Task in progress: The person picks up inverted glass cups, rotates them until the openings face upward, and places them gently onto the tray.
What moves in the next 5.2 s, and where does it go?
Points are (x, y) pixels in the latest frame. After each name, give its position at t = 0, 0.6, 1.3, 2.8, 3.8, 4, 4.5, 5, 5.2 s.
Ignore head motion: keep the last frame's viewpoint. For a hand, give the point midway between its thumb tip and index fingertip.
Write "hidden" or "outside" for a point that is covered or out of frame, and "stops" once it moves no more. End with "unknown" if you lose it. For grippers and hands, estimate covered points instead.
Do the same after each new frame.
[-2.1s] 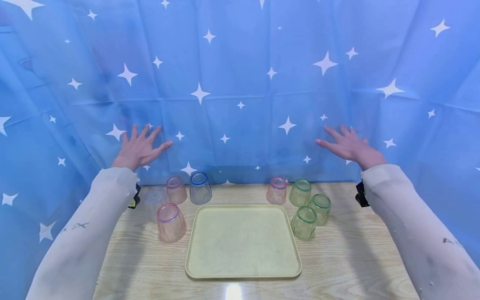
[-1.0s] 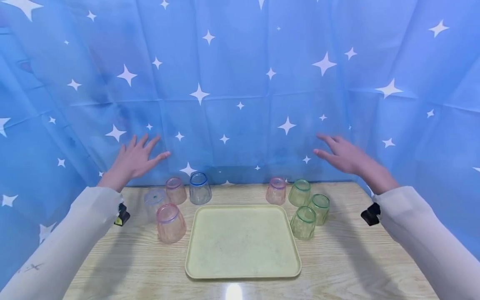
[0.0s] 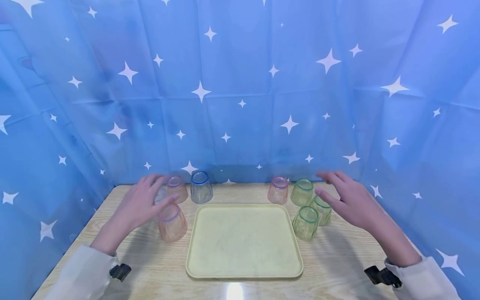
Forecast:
pink glass cup: (172, 223) (172, 223) (172, 223) (174, 221) (180, 212) (181, 211) (190, 209) (197, 209) (201, 209)
left hand: (179, 186) (182, 202) (185, 207) (184, 210) (186, 201) (187, 201) (191, 202) (196, 204) (198, 205)
right hand: (322, 183) (320, 197) (308, 218) (297, 247) stops

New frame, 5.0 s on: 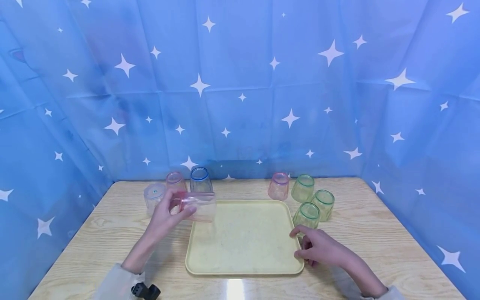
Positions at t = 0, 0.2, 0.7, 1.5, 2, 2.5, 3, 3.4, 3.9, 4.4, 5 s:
pink glass cup: (197, 206) (200, 206) (203, 207) (210, 206) (215, 207) (220, 208) (226, 209) (227, 209) (227, 209) (230, 210) (234, 212)
left hand: (195, 201) (197, 202) (200, 203) (207, 202) (213, 201) (217, 203) (222, 204) (224, 205) (224, 204) (228, 205) (231, 208)
right hand: (297, 245) (297, 245) (296, 245) (296, 245) (296, 245) (296, 236) (285, 224) (273, 214) (263, 209) (255, 208) (250, 211)

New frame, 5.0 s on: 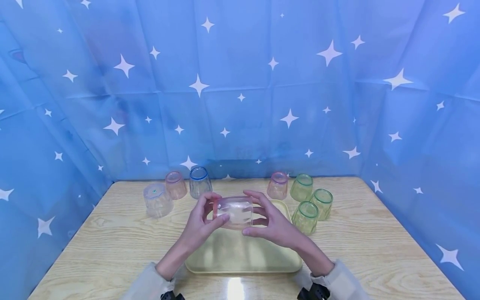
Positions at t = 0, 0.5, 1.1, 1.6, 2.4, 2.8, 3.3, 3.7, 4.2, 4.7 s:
pink glass cup: (233, 212) (234, 212) (240, 209) (245, 205) (251, 201) (256, 200) (262, 196) (266, 195) (273, 196) (276, 198)
left hand: (230, 207) (232, 207) (226, 203) (213, 205) (200, 214) (197, 219) (198, 232) stops
right hand: (249, 211) (250, 210) (256, 205) (262, 201) (268, 196) (272, 193) (275, 190) stops

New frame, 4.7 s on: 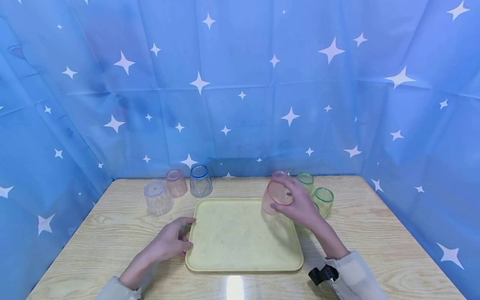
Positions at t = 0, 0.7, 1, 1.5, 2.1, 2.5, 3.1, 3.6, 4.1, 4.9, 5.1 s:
right hand: (278, 192) (279, 193) (279, 194) (279, 195) (279, 195) (281, 194) (292, 194) (302, 202) (307, 207) (308, 213) (308, 212)

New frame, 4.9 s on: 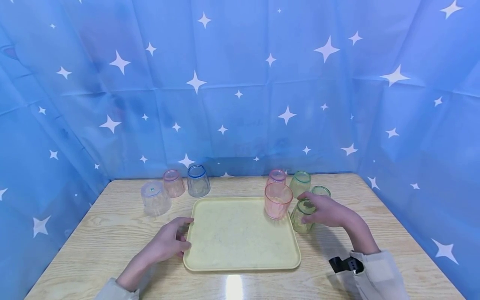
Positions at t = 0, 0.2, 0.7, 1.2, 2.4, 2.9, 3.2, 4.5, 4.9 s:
green glass cup: (303, 217) (304, 217) (306, 216) (305, 215) (294, 212) (287, 210) (284, 208) (272, 207) (270, 207)
right hand: (305, 211) (306, 210) (308, 210) (307, 209) (299, 206) (296, 204) (295, 202) (285, 203) (283, 202)

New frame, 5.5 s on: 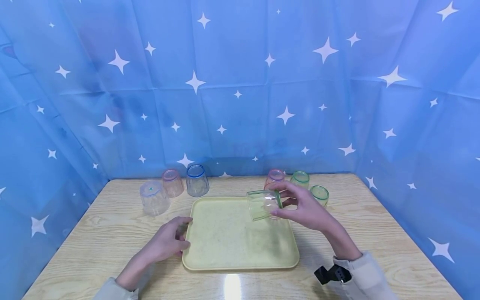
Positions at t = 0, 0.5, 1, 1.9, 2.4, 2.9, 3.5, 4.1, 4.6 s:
green glass cup: (265, 205) (261, 206) (258, 207) (255, 207) (253, 206) (252, 205) (249, 203) (243, 199) (239, 198)
left hand: (195, 232) (197, 230) (205, 215) (231, 201) (243, 198) (247, 202) (244, 200) (240, 197) (238, 194)
right hand: (276, 201) (273, 203) (269, 205) (267, 204) (266, 204) (264, 204) (267, 203) (273, 207) (287, 220)

